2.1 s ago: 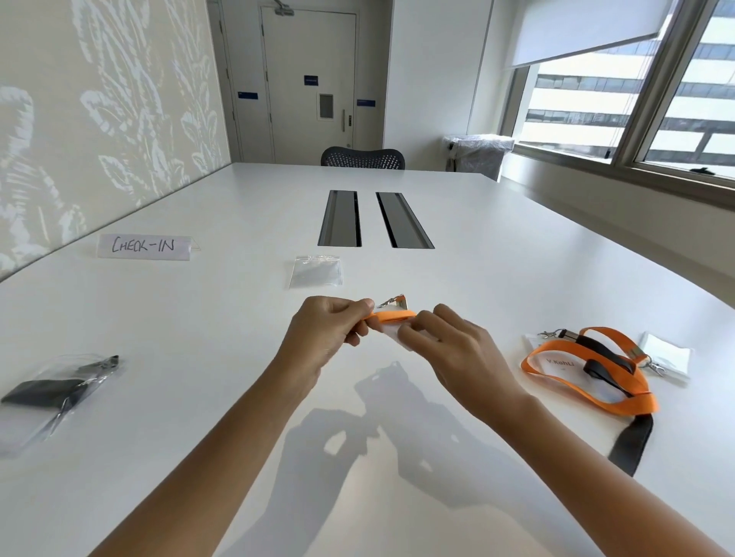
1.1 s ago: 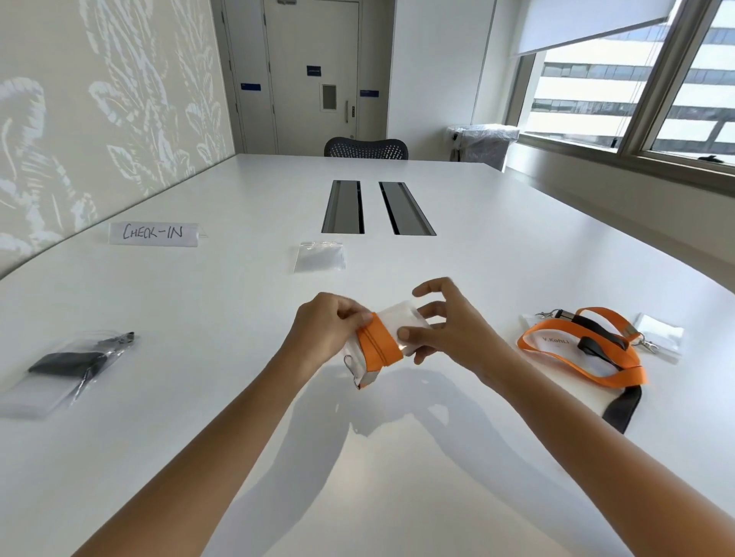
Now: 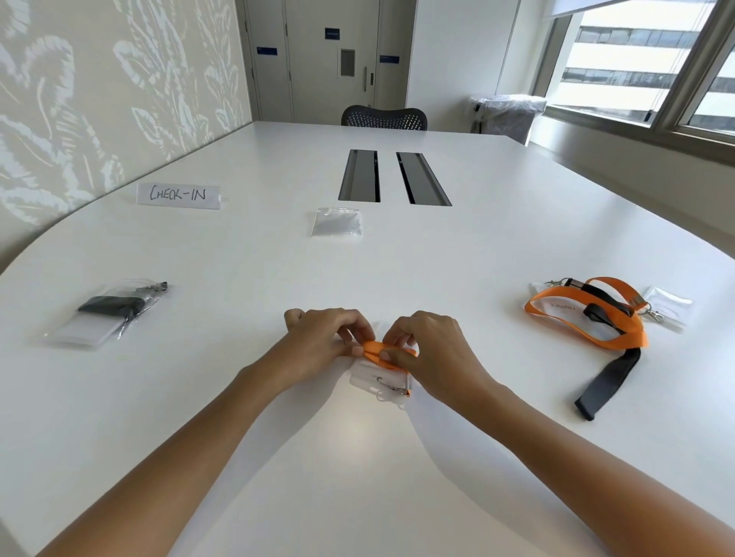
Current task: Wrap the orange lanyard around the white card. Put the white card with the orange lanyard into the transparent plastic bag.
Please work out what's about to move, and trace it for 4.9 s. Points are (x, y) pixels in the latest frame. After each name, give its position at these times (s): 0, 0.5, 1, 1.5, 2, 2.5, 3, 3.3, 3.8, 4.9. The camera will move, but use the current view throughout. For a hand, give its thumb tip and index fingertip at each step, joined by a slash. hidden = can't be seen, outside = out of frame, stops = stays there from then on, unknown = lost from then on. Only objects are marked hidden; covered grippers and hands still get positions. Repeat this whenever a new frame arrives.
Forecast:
transparent plastic bag: (338, 222) (338, 222) (338, 222) (338, 222) (337, 222) (333, 222) (335, 207) (329, 204) (338, 219) (351, 211)
left hand: (363, 345)/(371, 341) (357, 331)/(368, 319) (325, 321)/(316, 297) (305, 313)/(296, 284) (309, 308)/(299, 278) (309, 307)/(300, 277) (309, 307)/(300, 277) (310, 306)/(301, 275) (310, 304)/(302, 273) (320, 300)/(290, 251)
right hand: (382, 344)/(385, 343) (398, 324)/(397, 330) (390, 265)/(386, 269) (356, 227)/(349, 233) (350, 210)/(343, 204) (359, 206)/(350, 205) (369, 194)/(360, 192) (365, 195)/(358, 194) (362, 194)/(350, 194) (373, 212)/(377, 206)

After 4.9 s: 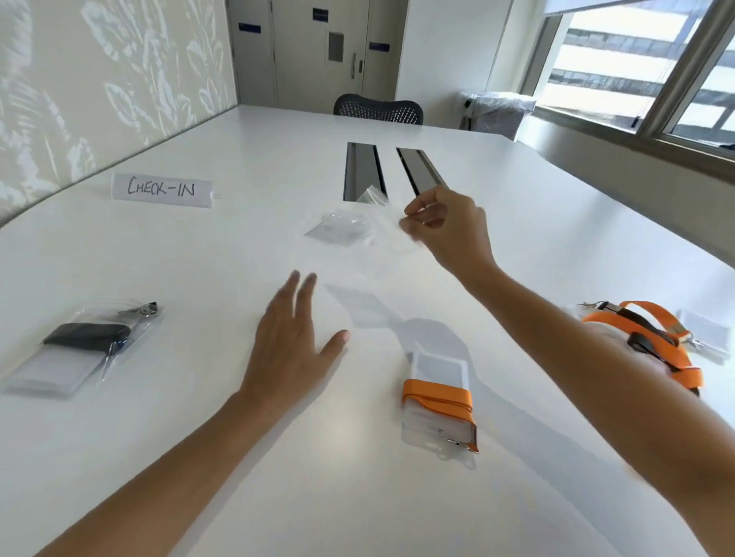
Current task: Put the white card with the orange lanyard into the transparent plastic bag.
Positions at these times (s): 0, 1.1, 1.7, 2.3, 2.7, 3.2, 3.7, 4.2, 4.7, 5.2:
white card holder wrapped with orange lanyard: (438, 399) (438, 399) (438, 399) (438, 399) (438, 399) (429, 399) (438, 335) (473, 325) (469, 335) (447, 368)
transparent plastic bag: (382, 224) (450, 310) (454, 297) (442, 298) (407, 294) (405, 293) (371, 273) (372, 277) (379, 285) (378, 282)
left hand: (346, 328)/(310, 269) (478, 356)/(443, 249) (472, 337)/(455, 238) (470, 335)/(441, 250) (431, 325)/(399, 247) (429, 324)/(397, 248) (398, 299)/(354, 234) (400, 303)/(356, 237) (406, 310)/(366, 243) (407, 309)/(365, 242)
right hand: (409, 227)/(415, 221) (472, 314)/(466, 307) (473, 297)/(476, 289) (477, 295)/(480, 289) (469, 377)/(459, 364) (462, 409)/(434, 379) (461, 342)/(452, 336) (482, 310)/(478, 313) (473, 325)/(470, 324) (446, 379)/(446, 372)

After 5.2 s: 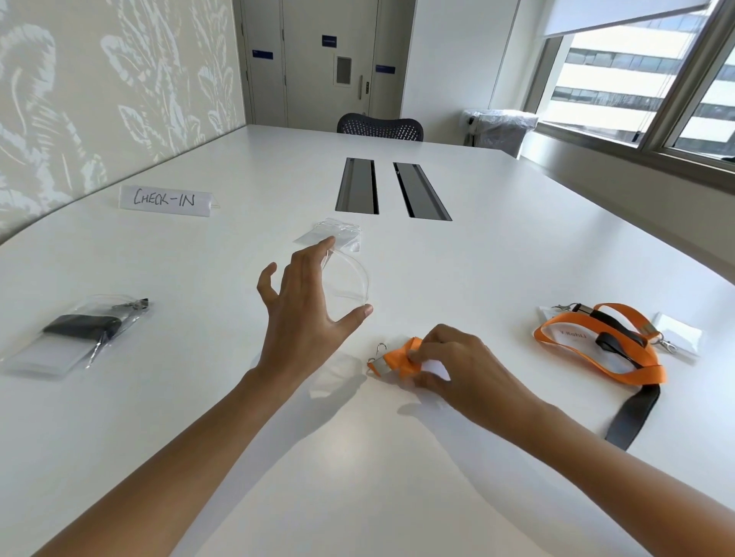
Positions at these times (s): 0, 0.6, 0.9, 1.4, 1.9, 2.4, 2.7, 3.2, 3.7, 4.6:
white card holder wrapped with orange lanyard: (410, 361) (424, 365) (424, 351) (417, 261) (381, 248) (369, 271) (374, 285) (370, 291) (371, 299) (370, 303)
transparent plastic bag: (345, 279) (345, 280) (337, 276) (344, 277) (346, 275) (349, 286) (354, 296) (358, 306) (363, 316) (363, 316)
left hand: (370, 304)/(331, 241) (368, 307)/(328, 239) (362, 298)/(317, 232) (373, 305)/(324, 234) (376, 304)/(324, 238) (381, 309)/(337, 246) (384, 318)/(345, 250) (393, 322)/(349, 257) (401, 314)/(346, 259) (408, 326)/(343, 247)
right hand: (407, 370)/(409, 364) (413, 362)/(418, 339) (427, 335)/(427, 326) (436, 268)/(464, 273) (394, 270)/(422, 278) (372, 288)/(383, 286) (379, 295)/(391, 297) (370, 299)/(374, 293) (366, 297)/(372, 296) (378, 309)/(377, 321)

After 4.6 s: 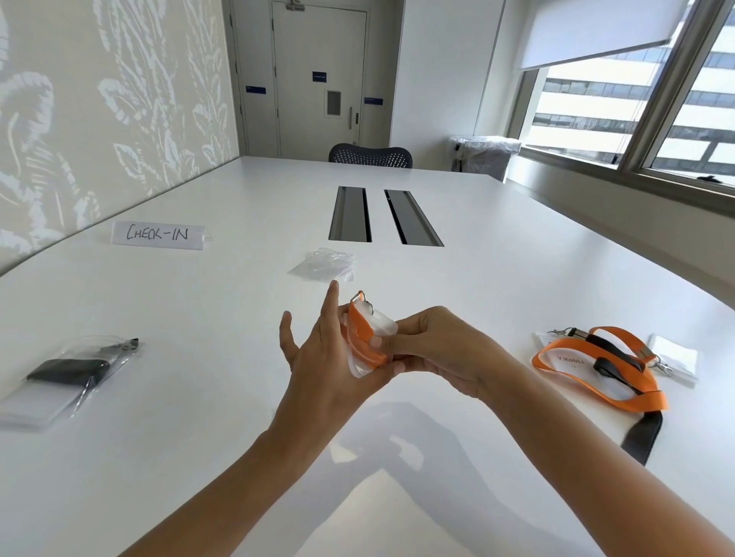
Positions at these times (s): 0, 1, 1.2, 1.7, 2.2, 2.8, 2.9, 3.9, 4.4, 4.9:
white card holder wrapped with orange lanyard: (365, 339) (372, 346) (377, 348) (375, 348) (365, 347) (371, 345) (369, 342) (357, 357) (351, 362) (349, 368)
transparent plastic bag: (358, 353) (364, 361) (369, 366) (369, 363) (363, 353) (368, 352) (367, 350) (354, 366) (348, 371) (355, 375)
left hand: (405, 361)/(336, 283) (348, 320)/(346, 312) (354, 321)/(350, 315) (356, 330)/(346, 329) (352, 337)/(349, 335) (360, 335)/(354, 334) (360, 333)/(353, 333) (348, 317)/(343, 320) (353, 314)/(344, 314) (357, 314)/(352, 317)
right hand: (374, 344)/(372, 356) (375, 316)/(376, 329) (372, 316)/(378, 317) (378, 332)/(367, 310) (396, 335)/(372, 327) (398, 328)/(377, 326) (396, 326)/(378, 324) (370, 329)/(365, 323) (365, 329)/(359, 331) (357, 341)/(369, 342)

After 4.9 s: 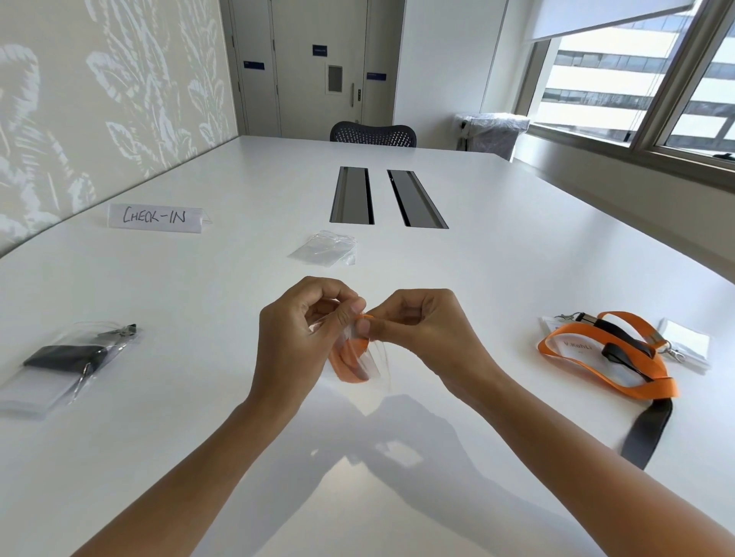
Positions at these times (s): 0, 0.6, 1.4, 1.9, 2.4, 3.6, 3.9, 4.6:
white card holder wrapped with orange lanyard: (350, 356) (352, 357) (349, 363) (355, 372) (358, 383) (388, 370) (387, 369) (391, 384)
transparent plastic bag: (356, 363) (357, 361) (352, 366) (357, 376) (354, 387) (384, 375) (384, 373) (386, 388)
left hand: (358, 300)/(353, 303) (350, 290)/(344, 297) (360, 303)/(357, 308) (355, 294)/(355, 308) (342, 292)/(346, 316) (343, 321)/(352, 320) (348, 316)/(347, 315) (342, 322)/(345, 327)
right hand: (359, 328)/(371, 329) (362, 325)/(358, 323) (364, 327)/(372, 331) (363, 324)/(373, 321) (349, 355)/(353, 317) (386, 327)/(381, 320) (388, 324)/(383, 321) (399, 337)/(385, 335)

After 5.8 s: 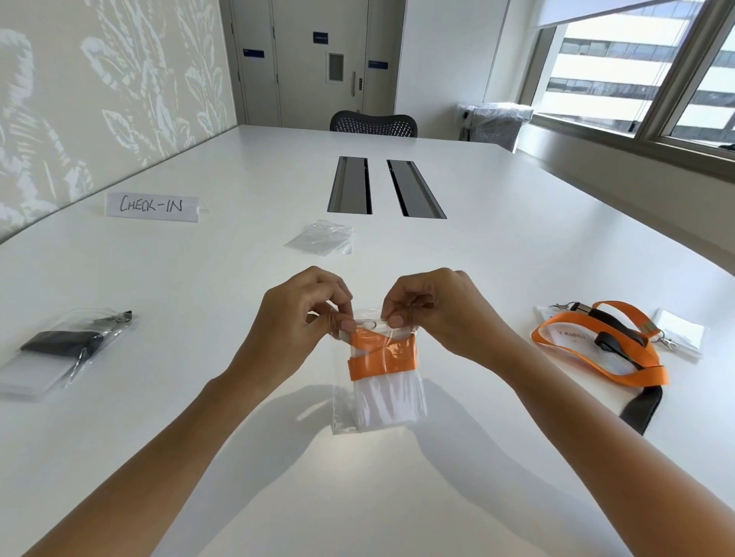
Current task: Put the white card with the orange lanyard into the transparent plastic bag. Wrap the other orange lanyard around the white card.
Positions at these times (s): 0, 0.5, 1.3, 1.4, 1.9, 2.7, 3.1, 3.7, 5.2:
white card holder wrapped with orange lanyard: (384, 370) (377, 363) (365, 374) (362, 372) (332, 396) (146, 331) (140, 351) stops
transparent plastic bag: (379, 374) (374, 367) (360, 377) (356, 374) (326, 398) (146, 336) (142, 351) stops
left hand: (338, 320)/(345, 318) (353, 310)/(347, 316) (334, 312)/(327, 304) (320, 313)/(322, 310) (295, 334)/(291, 345) (198, 418)/(198, 362) (196, 419)/(193, 363) (196, 420)/(192, 363) (524, 383)/(513, 346)
right hand: (407, 321)/(390, 321) (388, 319)/(381, 307) (374, 336)/(377, 329) (374, 335)/(377, 327) (324, 349)/(333, 345) (157, 299)/(155, 291) (153, 316)/(153, 302) (152, 350)/(96, 344) (620, 370)/(606, 356)

